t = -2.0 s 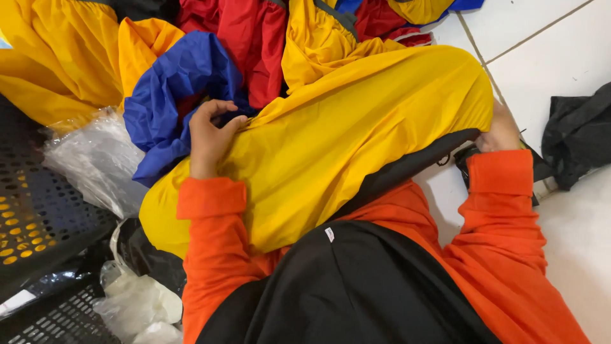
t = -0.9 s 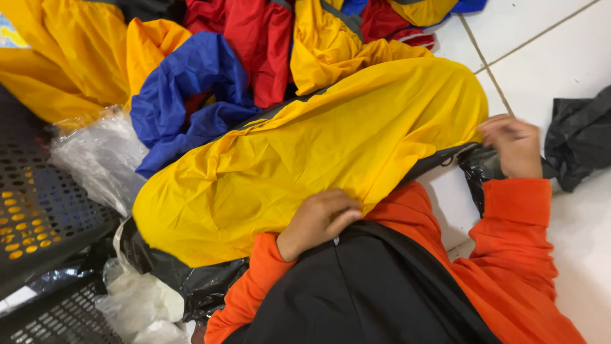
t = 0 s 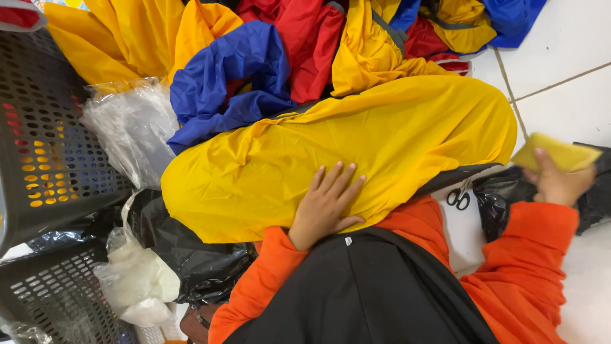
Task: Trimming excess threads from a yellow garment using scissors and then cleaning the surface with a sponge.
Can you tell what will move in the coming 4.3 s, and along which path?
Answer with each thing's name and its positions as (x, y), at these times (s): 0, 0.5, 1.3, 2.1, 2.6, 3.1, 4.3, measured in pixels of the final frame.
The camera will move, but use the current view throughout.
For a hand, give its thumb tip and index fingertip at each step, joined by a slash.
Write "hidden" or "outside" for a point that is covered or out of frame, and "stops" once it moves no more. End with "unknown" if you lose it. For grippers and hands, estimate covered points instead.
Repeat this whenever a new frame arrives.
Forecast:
yellow garment with dark grey trim: (334, 156) (330, 156) (341, 156) (332, 160) (324, 156) (320, 159) (328, 158)
yellow sponge: (556, 155) (409, 152) (544, 103) (432, 98) (511, 70) (487, 81) (428, 95)
left hand: (366, 218)/(365, 179) (359, 214)/(374, 201) (370, 214)/(373, 212) (353, 171)/(352, 172) (355, 174)/(348, 181) (358, 177)/(343, 189) (198, 158)/(188, 148)
right hand: (542, 145)/(558, 150) (406, 153)/(420, 147) (519, 104)/(554, 103) (412, 110)/(458, 77) (501, 70)/(536, 66) (473, 78)/(500, 81) (394, 102)/(400, 79)

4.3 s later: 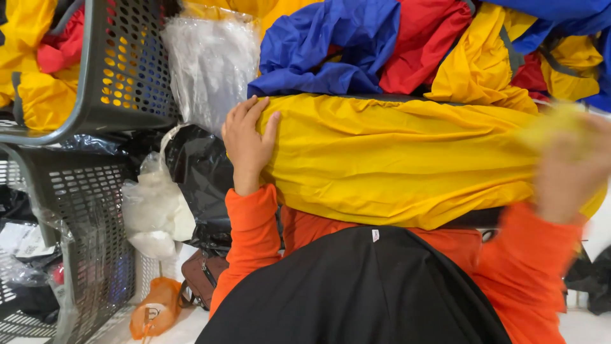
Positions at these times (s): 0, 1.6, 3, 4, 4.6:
yellow garment with dark grey trim: (406, 158) (420, 160) (411, 158) (402, 160) (402, 162)
yellow sponge: (554, 129) hidden (480, 177) outside (453, 96)
left hand: (277, 112)/(269, 100) (337, 172)/(327, 150) (403, 224)/(383, 231) (381, 200)/(381, 204) (383, 210)/(376, 210)

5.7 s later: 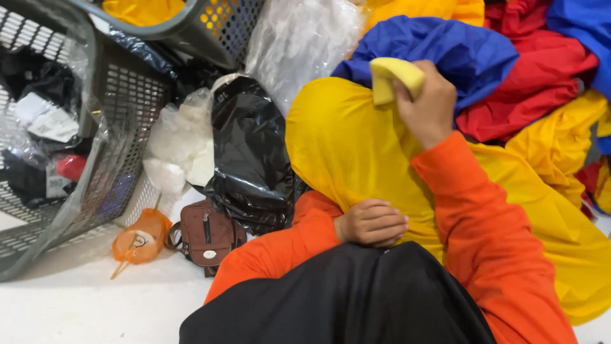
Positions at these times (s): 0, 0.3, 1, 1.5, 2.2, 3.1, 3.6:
yellow garment with dark grey trim: (434, 186) (437, 172) (442, 190) (440, 193) (459, 199) (461, 198) (467, 201)
yellow sponge: (395, 78) (338, 148) (370, 74) (428, 114) (543, 229) (592, 275) (582, 276)
left hand: (400, 231)/(404, 223) (308, 139)/(284, 135) (283, 121)/(297, 119) (281, 119)/(294, 126) (295, 125)/(291, 116) (439, 244)/(455, 211) (453, 255)/(458, 251)
right hand: (393, 90)/(402, 77) (347, 139)/(342, 134) (374, 75)/(366, 61) (428, 122)/(424, 104) (528, 233)/(546, 222) (569, 263)/(590, 273) (563, 275)/(583, 278)

